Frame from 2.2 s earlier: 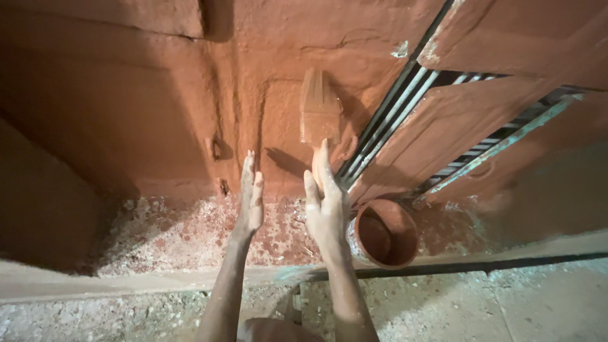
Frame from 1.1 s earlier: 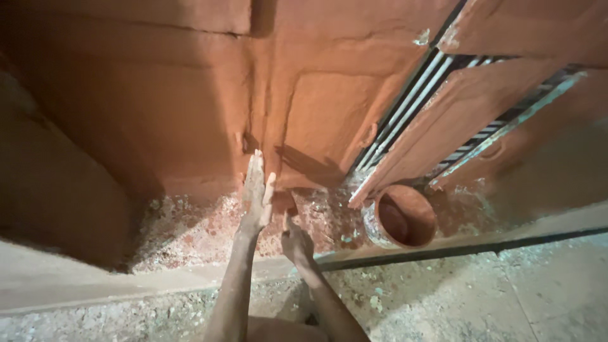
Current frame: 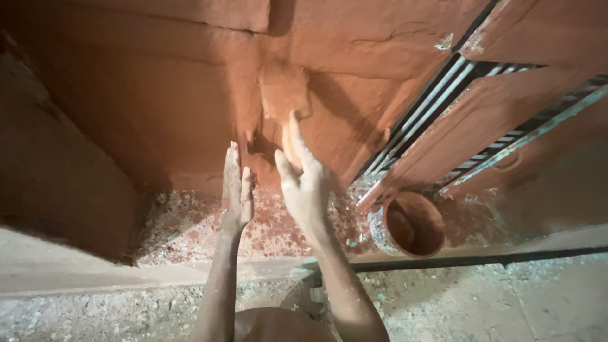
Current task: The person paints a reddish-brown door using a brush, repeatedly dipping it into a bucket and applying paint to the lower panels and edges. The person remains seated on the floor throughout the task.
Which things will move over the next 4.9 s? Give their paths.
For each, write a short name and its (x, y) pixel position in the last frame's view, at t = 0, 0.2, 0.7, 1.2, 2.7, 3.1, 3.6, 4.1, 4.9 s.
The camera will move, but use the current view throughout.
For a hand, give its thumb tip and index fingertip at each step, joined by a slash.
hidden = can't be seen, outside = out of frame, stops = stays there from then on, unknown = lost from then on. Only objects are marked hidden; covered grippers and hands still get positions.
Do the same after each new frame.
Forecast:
wide paint-covered brush: (287, 116) (272, 150) (277, 161) (246, 161) (247, 156) (354, 100) (269, 100) (365, 107) (348, 193)
left hand: (246, 176)/(235, 149) (239, 173)/(228, 146) (199, 162)/(188, 129) (216, 157)/(210, 126) (199, 146)/(183, 108) (213, 130)/(194, 84) (236, 138)/(211, 100) (278, 147)/(259, 112) (320, 161)/(305, 132)
right hand: (280, 165)/(291, 130) (265, 187)/(277, 152) (271, 191)/(282, 162) (262, 190)/(274, 195) (237, 187)/(253, 154) (347, 133)/(347, 121) (296, 145)/(292, 114) (364, 136)/(373, 107) (346, 203)/(348, 183)

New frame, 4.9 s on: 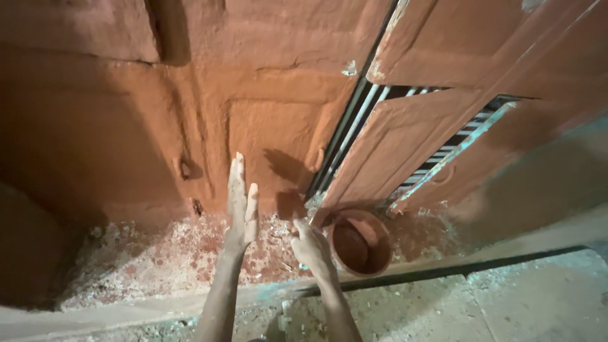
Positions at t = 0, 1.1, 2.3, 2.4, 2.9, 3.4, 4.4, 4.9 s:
wide paint-covered brush: (294, 217) (263, 142) (222, 227) (214, 199) (215, 228) (309, 203) (256, 212) (309, 248)
left hand: (253, 187)/(238, 159) (229, 195)/(213, 169) (187, 200)/(173, 170) (181, 201)/(167, 172) (181, 204)/(166, 176) (217, 197)/(197, 170) (216, 223)/(201, 202) (246, 253)/(237, 231)
right hand: (291, 228)/(293, 207) (256, 189)/(270, 157) (223, 250)/(223, 232) (215, 229)/(218, 206) (213, 246)/(221, 218) (291, 221)/(301, 209) (251, 233)/(261, 217) (298, 273)/(307, 259)

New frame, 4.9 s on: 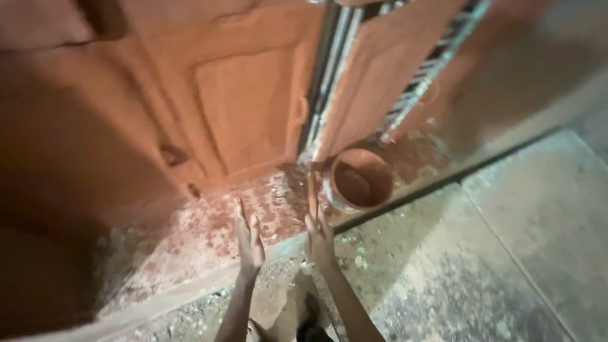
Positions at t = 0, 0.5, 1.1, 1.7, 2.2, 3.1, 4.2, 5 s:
wide paint-covered brush: (313, 198) (386, 192) (346, 177) (342, 178) (338, 175) (346, 183) (335, 185) (341, 185)
left hand: (254, 219)/(239, 201) (360, 232)/(341, 206) (377, 236)/(344, 207) (353, 211)/(332, 191) stops
right hand: (309, 223)/(313, 208) (391, 216)/(400, 200) (355, 179)/(358, 181) (351, 183)/(350, 183) (351, 184)/(351, 188) (342, 198)/(344, 197) (345, 188)/(345, 191) (348, 186)/(348, 188)

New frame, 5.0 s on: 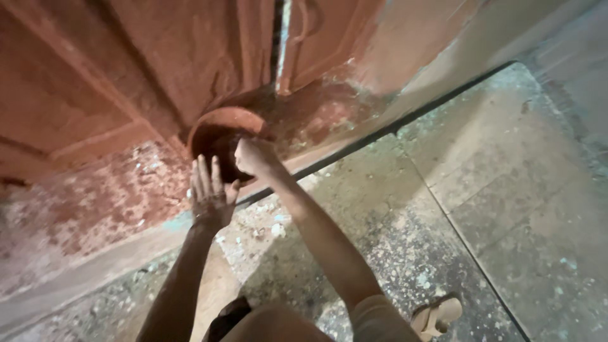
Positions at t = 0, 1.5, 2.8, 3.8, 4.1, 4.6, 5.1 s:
wide paint-covered brush: (234, 150) (248, 99) (284, 156) (275, 154) (259, 161) (252, 138) (245, 164)
left hand: (239, 184)/(212, 159) (219, 168)/(192, 158) (210, 161)/(185, 154) stops
right hand: (242, 151)/(243, 153) (303, 137)/(298, 120) (321, 196)/(319, 180) (303, 184)/(300, 167) (262, 154)/(268, 157) (271, 148)/(267, 140) (254, 158)/(253, 156)

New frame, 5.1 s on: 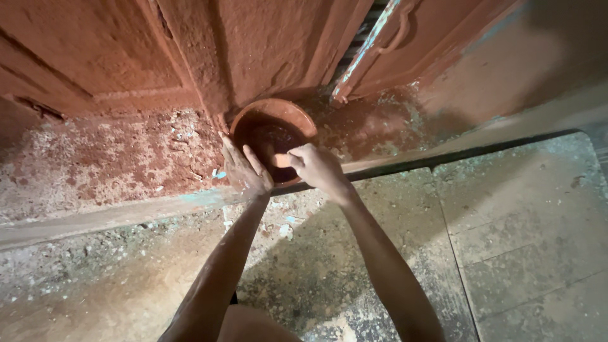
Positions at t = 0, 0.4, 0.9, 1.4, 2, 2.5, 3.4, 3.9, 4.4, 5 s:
wide paint-covered brush: (280, 160) (288, 154) (292, 155) (294, 150) (309, 178) (308, 192) (331, 187) (312, 192) (320, 214) (336, 209)
right hand: (291, 157)/(290, 154) (293, 153)/(300, 158) (297, 156)/(302, 160) (323, 159)/(322, 151) (344, 211)/(337, 201) (323, 207)/(312, 220) (344, 216)/(345, 205) (321, 221)/(333, 207) (329, 244)/(343, 232) (346, 242)/(355, 231)

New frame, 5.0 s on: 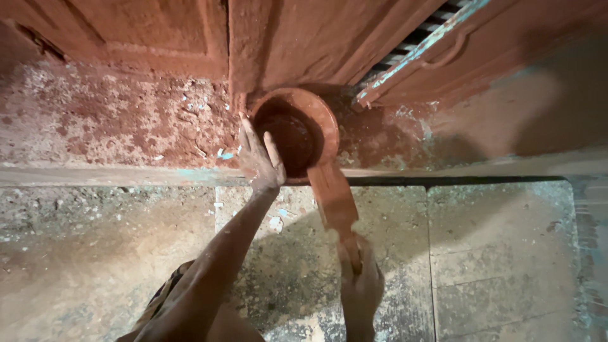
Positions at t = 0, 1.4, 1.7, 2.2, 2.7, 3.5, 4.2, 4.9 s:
wide paint-covered brush: (339, 214) (320, 216) (324, 232) (307, 149) (306, 159) (288, 136) (341, 142) (329, 166)
right hand: (344, 248)/(354, 239) (339, 238)/(314, 241) (342, 256)/(318, 257) (311, 171)/(318, 156) (307, 157)/(312, 155) (292, 146)/(296, 139) (349, 164)/(348, 146) (345, 201)/(356, 181)

